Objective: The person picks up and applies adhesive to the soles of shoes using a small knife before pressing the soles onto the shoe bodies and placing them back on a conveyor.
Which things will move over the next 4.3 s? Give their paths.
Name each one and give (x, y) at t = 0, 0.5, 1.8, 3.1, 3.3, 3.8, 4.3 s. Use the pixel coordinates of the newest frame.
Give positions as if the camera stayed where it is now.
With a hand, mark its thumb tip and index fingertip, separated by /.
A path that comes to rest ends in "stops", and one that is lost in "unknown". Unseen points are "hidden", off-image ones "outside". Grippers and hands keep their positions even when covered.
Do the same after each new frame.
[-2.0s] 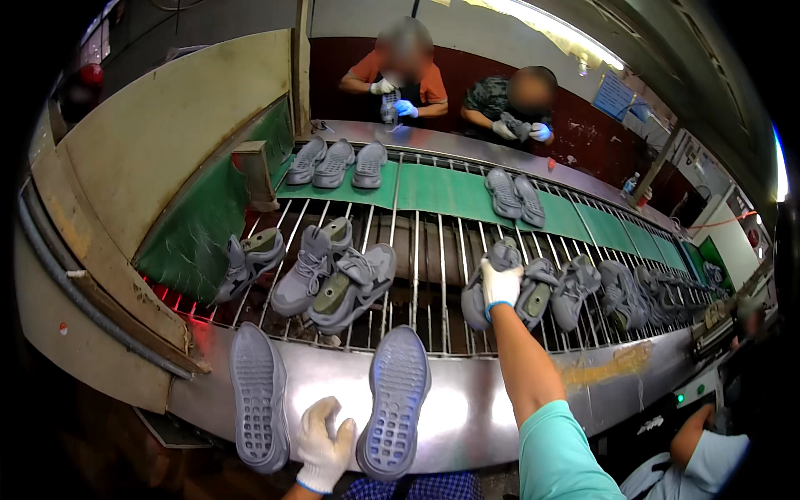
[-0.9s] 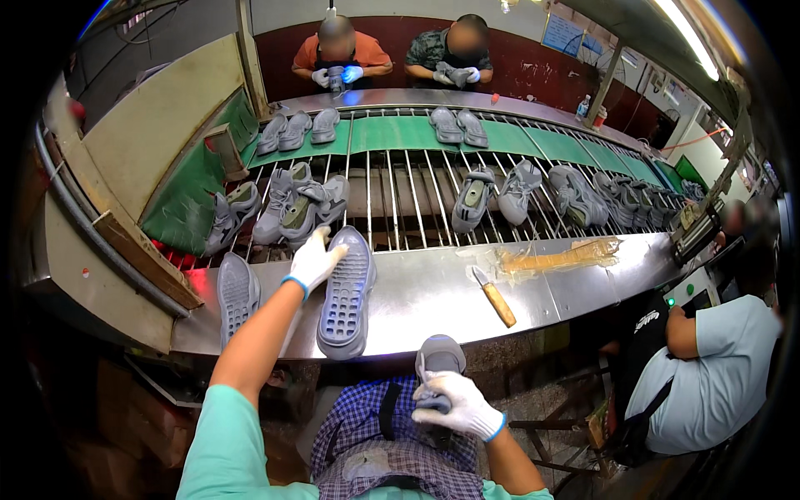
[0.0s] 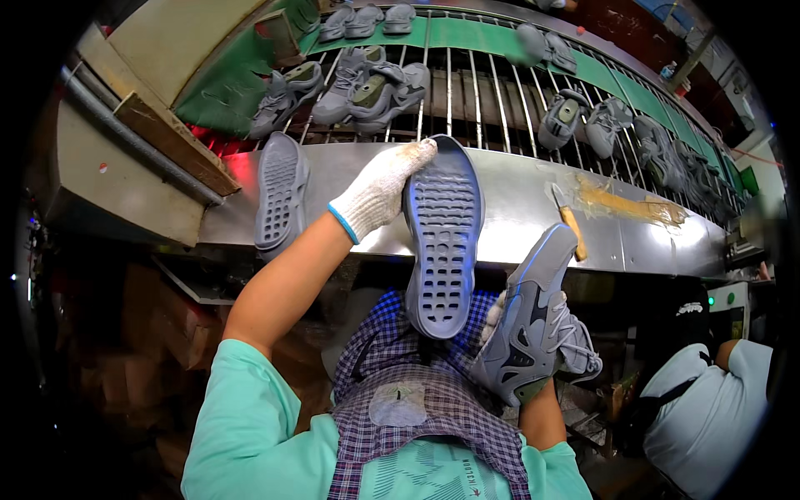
gray sneaker upper: (531, 319) (522, 336) (490, 350) (517, 343) (513, 331) (487, 331) (444, 307)
gray rubber sole: (444, 237) (472, 299) (499, 289) (490, 315) (486, 300) (444, 319) (496, 277)
left hand: (426, 145)/(438, 156) (477, 268)/(487, 236) (483, 292)/(502, 265) (472, 342)/(490, 303) (462, 329)/(482, 296) (521, 232)/(532, 236) (458, 268)/(448, 198)
right hand: (554, 293)/(502, 293) (563, 313)/(497, 309) (514, 327)/(479, 315) (546, 331)/(508, 315) (537, 326)/(501, 310) (510, 288)/(473, 278) (477, 328)/(482, 299)

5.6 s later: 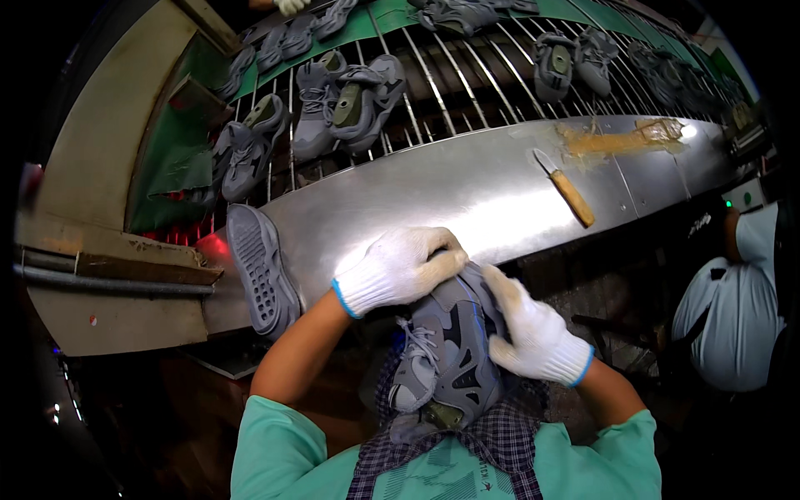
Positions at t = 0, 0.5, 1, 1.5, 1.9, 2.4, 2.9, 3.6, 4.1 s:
gray sneaker upper: (448, 350) (440, 347) (441, 349) (436, 373) (497, 400) (491, 339) (429, 356) (489, 308) (495, 303)
gray rubber sole: (490, 327) (484, 327) (492, 343) (495, 357) (550, 329) (528, 325) (487, 350) (505, 368) (518, 347)
left hand: (453, 263)/(448, 252) (455, 242)/(439, 250) (414, 223)/(428, 234) (357, 262)/(398, 253) (405, 275)/(437, 265) (488, 372)/(476, 302) (400, 376)/(399, 316) (488, 387)/(482, 350) (498, 379)/(490, 333)
right hand: (493, 333)/(492, 267) (482, 318)/(474, 262) (500, 332)/(478, 295) (458, 305)/(438, 259) (518, 395)/(572, 279) (536, 284)/(497, 254) (512, 347)/(499, 330) (493, 397)/(516, 343) (517, 384)/(529, 315)

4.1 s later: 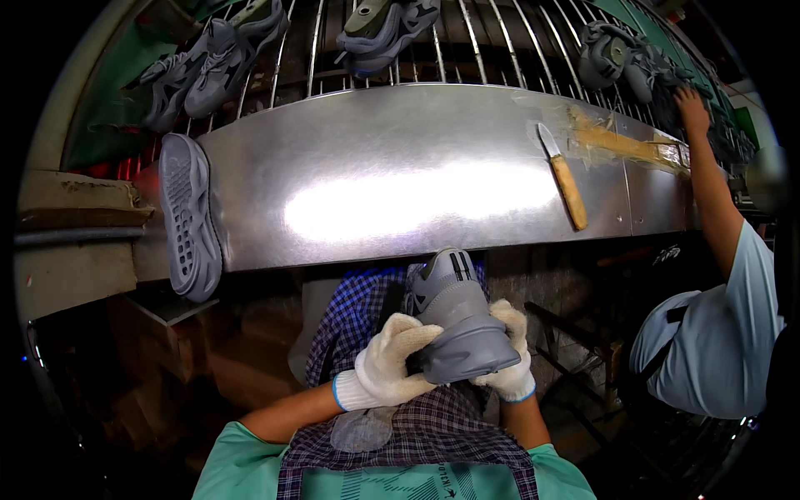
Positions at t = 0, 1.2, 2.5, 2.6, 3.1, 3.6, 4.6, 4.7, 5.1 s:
gray sneaker upper: (450, 294) (464, 307) (412, 81) (358, 99) (365, 80) (341, 183) (263, 109) (265, 110) (259, 117)
gray rubber sole: (468, 350) (557, 340) (485, 6) (422, 20) (431, 24) (392, 99) (317, 85) (318, 89) (318, 101)
wooden-handled knife: (562, 177) (562, 177) (517, 166) (498, 182) (539, 197) (561, 206) stops
left hand: (439, 378)/(438, 329) (425, 442)/(434, 247) (431, 192)/(325, 55) (404, 180)/(286, 50) (403, 178)/(306, 44) (398, 265)/(282, 225) (264, 97)/(217, 53) (261, 96)/(214, 54) (243, 98)/(196, 58)
right hand: (459, 390)/(487, 316) (510, 255)/(484, 228) (506, 235)/(496, 123) (484, 264)/(491, 159) (531, 129)/(566, 64) (395, 35)/(378, 33) (277, 27)/outside (285, 42)/outside (306, 123)/(344, 51)

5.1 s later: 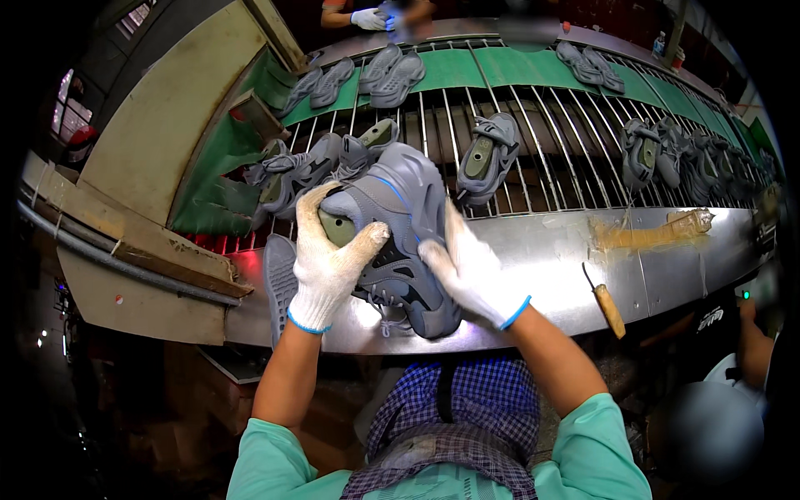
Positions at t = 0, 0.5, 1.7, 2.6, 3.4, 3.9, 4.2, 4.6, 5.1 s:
gray sneaker upper: (388, 244) (432, 270) (450, 377) (423, 300) (456, 299) (453, 291) (446, 293) (447, 296) (434, 293)
gray rubber sole: (431, 237) (475, 229) (489, 369) (438, 273) (447, 272) (438, 265) (435, 261) (435, 264) (418, 265)
wooden-handled knife: (605, 301) (605, 301) (605, 301) hidden (443, 356) (450, 335) (450, 335) (433, 339) (406, 345)
left hand: (380, 230)/(333, 184) (442, 318)/(382, 255) (462, 444)/(474, 441) (461, 367)/(479, 346) (422, 335)/(427, 258) (415, 329)/(417, 252) (409, 327)/(438, 258) (406, 325)/(436, 265) (391, 320)/(401, 271)
right hand: (421, 252)/(444, 195) (469, 305)/(528, 243) (496, 418)/(517, 379) (540, 270)/(550, 250) (440, 327)/(425, 334) (445, 305)/(436, 311) (442, 305)/(446, 306) (426, 319)/(432, 314) (397, 319)/(389, 323)

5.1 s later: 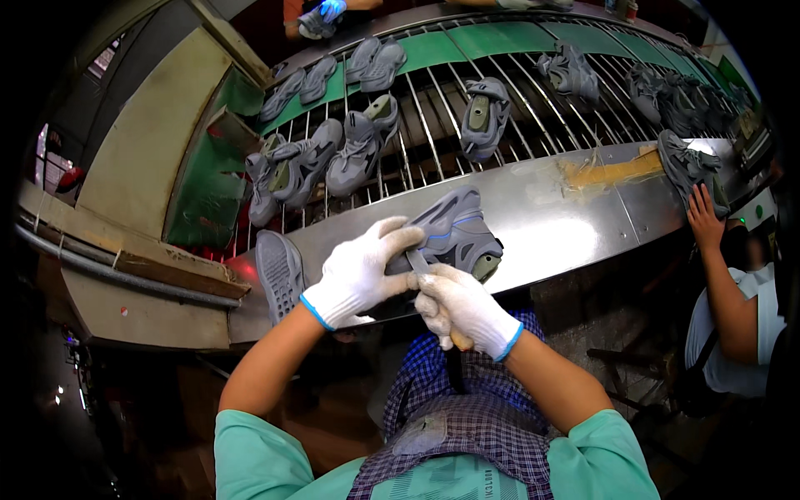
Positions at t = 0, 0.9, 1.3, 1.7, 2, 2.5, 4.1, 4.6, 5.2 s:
gray sneaker upper: (452, 247) (426, 253) (409, 289) (412, 295) (406, 304) (385, 252) (396, 357) (402, 371) (523, 162)
gray rubber sole: (431, 222) (405, 227) (414, 242) (417, 251) (390, 278) (394, 214) (428, 353) (439, 361) (547, 162)
wooden-handled knife: (438, 297) (451, 273) (433, 271) (441, 280) (543, 229) (552, 249) stops
left hand: (414, 284)/(416, 231) (393, 268)/(380, 227) (387, 268)/(390, 238) (385, 279)/(395, 243) (423, 350)/(431, 331) (400, 297)/(358, 245) (366, 300)/(367, 277) (385, 315)/(382, 298) (363, 291)/(365, 257)
right hand: (421, 278)/(413, 286) (434, 264)/(431, 274) (423, 268)/(442, 268) (440, 287)/(453, 274) (530, 239)/(537, 217) (442, 248)/(450, 195) (391, 270)/(415, 239) (437, 402)/(455, 335) (585, 191)/(545, 174)

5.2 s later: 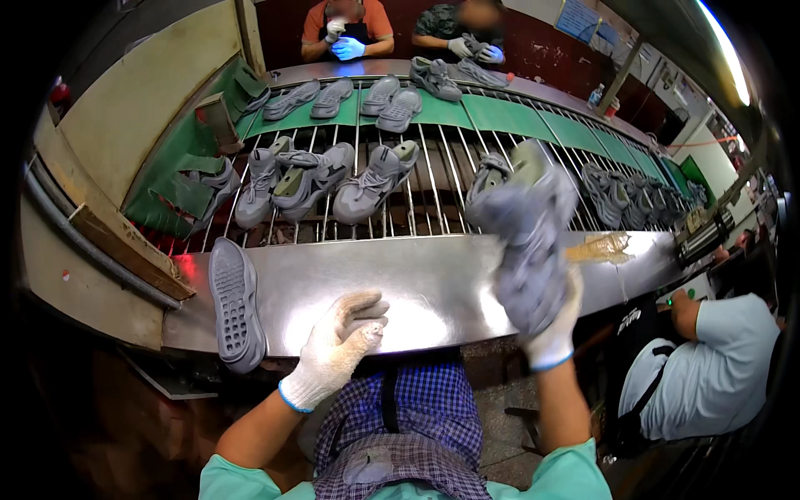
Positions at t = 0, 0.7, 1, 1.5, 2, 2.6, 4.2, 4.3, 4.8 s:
gray sneaker upper: (525, 237) (570, 197) stops
gray rubber sole: (552, 244) (557, 206) stops
gray sneaker upper: (488, 182) (505, 191) (497, 234) (431, 372) (414, 380) (411, 374) (441, 427) (440, 423) (432, 426)
gray rubber sole: (236, 304) (236, 304) (236, 304) (236, 304) (236, 304) (229, 301) (437, 365) (438, 366) (430, 368)
left hand: (376, 328)/(370, 294) (349, 316)/(341, 298) (391, 318)/(383, 288) (431, 380)/(385, 329) (396, 401)/(367, 352) (224, 261)/(197, 236) (414, 378)/(430, 355) (414, 379)/(431, 357) (408, 381)/(425, 365)
right hand: (572, 270)/(538, 250) (517, 199)/(510, 197) (540, 291)/(498, 250) (443, 369)/(409, 364) (425, 379)/(380, 390) (437, 368)/(366, 371) (464, 412)/(438, 407) (461, 412)/(437, 405) (448, 410)/(429, 398)

